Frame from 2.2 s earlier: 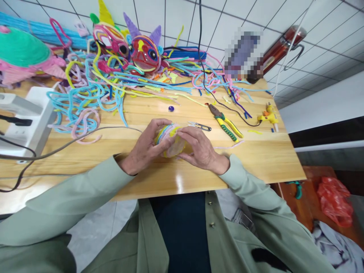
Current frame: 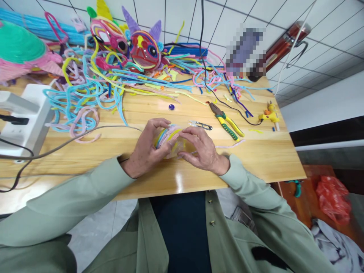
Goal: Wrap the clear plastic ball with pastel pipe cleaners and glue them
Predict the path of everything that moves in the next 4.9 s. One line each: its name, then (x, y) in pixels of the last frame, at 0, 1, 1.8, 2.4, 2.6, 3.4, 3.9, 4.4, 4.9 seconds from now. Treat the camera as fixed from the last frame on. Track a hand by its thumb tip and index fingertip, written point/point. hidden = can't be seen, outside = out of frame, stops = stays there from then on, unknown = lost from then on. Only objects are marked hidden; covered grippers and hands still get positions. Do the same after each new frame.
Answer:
clear plastic ball wrapped with pastel pipe cleaners: (169, 141) (173, 139) (171, 139) (171, 136) (175, 129) (181, 128) (181, 126) (181, 125) (180, 122)
left hand: (174, 140)/(168, 128) (175, 140)/(173, 125) (178, 143)/(174, 125) (176, 136)/(171, 119) (179, 129)/(174, 112) (183, 134)/(185, 111) (183, 132)/(183, 112) (186, 130)/(180, 111) (187, 130)/(182, 108)
right hand: (178, 155)/(177, 133) (176, 154)/(177, 133) (175, 155)/(174, 138) (174, 151)/(174, 133) (179, 144)/(179, 129) (183, 150)/(181, 135) (186, 144)/(183, 130) (193, 123)/(192, 115) (188, 124)/(189, 116)

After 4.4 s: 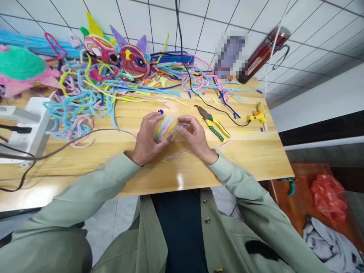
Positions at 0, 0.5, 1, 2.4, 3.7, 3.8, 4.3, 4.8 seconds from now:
clear plastic ball wrapped with pastel pipe cleaners: (166, 129) (165, 126) (165, 127) (158, 116) (156, 121) (156, 120) (158, 122) (162, 123)
left hand: (171, 133)/(165, 116) (172, 133)/(165, 113) (173, 133)/(167, 113) (149, 105)/(155, 104) (148, 105)/(164, 110) (149, 105)/(164, 110) (150, 106)/(164, 112) (152, 108)/(163, 111)
right hand: (176, 127)/(177, 119) (171, 128)/(174, 120) (172, 127)/(175, 120) (165, 126)/(171, 110) (162, 136)/(155, 132) (163, 137)/(155, 135) (164, 140)/(161, 131) (159, 137)/(173, 107)

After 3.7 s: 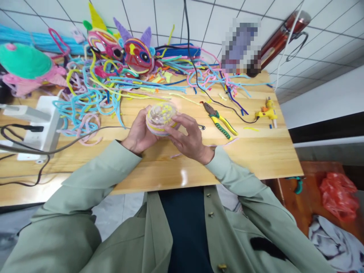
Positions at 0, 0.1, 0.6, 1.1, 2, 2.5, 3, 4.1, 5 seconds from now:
clear plastic ball wrapped with pastel pipe cleaners: (162, 119) (161, 118) (164, 120) (168, 122) (167, 129) (165, 131) (164, 132) (173, 128) (172, 127)
left hand: (153, 103)/(169, 108) (155, 103)/(170, 108) (155, 105)/(169, 110) (158, 107)/(168, 109) (157, 114)/(158, 116) unknown
right hand: (168, 135)/(161, 131) (169, 135)/(161, 133) (170, 139)/(168, 131) (165, 136)/(179, 106) (164, 150)/(179, 112) (168, 167)/(186, 123) (161, 168)/(164, 129) (170, 141)/(174, 110) (168, 136)/(173, 113)

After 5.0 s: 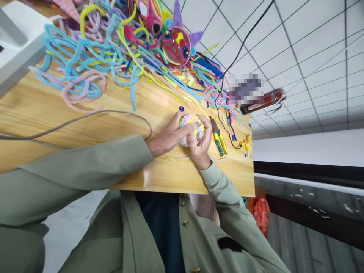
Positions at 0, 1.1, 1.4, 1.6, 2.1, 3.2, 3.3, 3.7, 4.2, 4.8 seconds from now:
left hand: (193, 126)/(190, 118) (195, 129)/(192, 117) (196, 125)/(190, 119) (196, 127)/(191, 119) (196, 132)/(192, 117) (196, 137)/(189, 115) (197, 135)/(191, 116) (195, 129)/(191, 115) (198, 130)/(192, 115) (193, 129)/(189, 115)
right hand: (189, 138)/(198, 117) (188, 139)/(197, 118) (195, 137)/(199, 116) (190, 137)/(198, 117) (189, 141)/(200, 120) (188, 142)/(191, 125) stops

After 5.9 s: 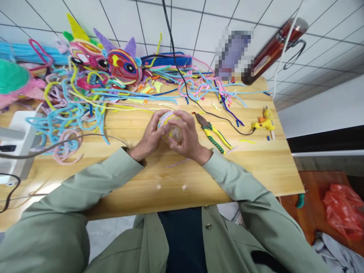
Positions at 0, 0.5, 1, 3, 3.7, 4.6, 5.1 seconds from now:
clear plastic ball wrapped with pastel pipe cleaners: (171, 127) (169, 124) (166, 120) (150, 105) (143, 81) (152, 97) (158, 122)
yellow and green pliers: (212, 133) (212, 133) (212, 133) (199, 117) (192, 93) (195, 94) (195, 94)
small metal thread snips: (182, 141) (182, 141) (182, 141) (182, 141) (182, 141) (182, 141) (184, 133)
right hand: (166, 135)/(166, 122) (176, 138)/(177, 117) (265, 113)/(232, 114) (203, 122)/(202, 112) (193, 103)/(192, 91) (171, 115)/(168, 115) (185, 134)/(182, 131)

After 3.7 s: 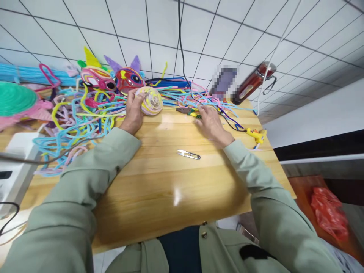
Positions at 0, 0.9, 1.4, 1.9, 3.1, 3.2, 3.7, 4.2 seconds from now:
clear plastic ball wrapped with pastel pipe cleaners: (150, 102) (164, 119) (168, 140) (172, 142) (169, 143) (170, 141) (171, 142) (174, 143)
small metal thread snips: (189, 155) (189, 155) (189, 149) (204, 135) stops
left hand: (141, 88)/(142, 89) (154, 109)/(161, 107) (170, 143)/(164, 127) (175, 150)/(172, 131) (160, 133)/(168, 131) (161, 133)/(169, 132) (165, 130)/(172, 133) (168, 132)/(171, 134)
right hand: (194, 121)/(193, 110) (176, 131)/(172, 131) (189, 149)/(186, 146) (182, 148)/(182, 136) (168, 159)/(177, 123) (172, 159)/(178, 123) (175, 151)/(169, 126) (172, 153)/(171, 126)

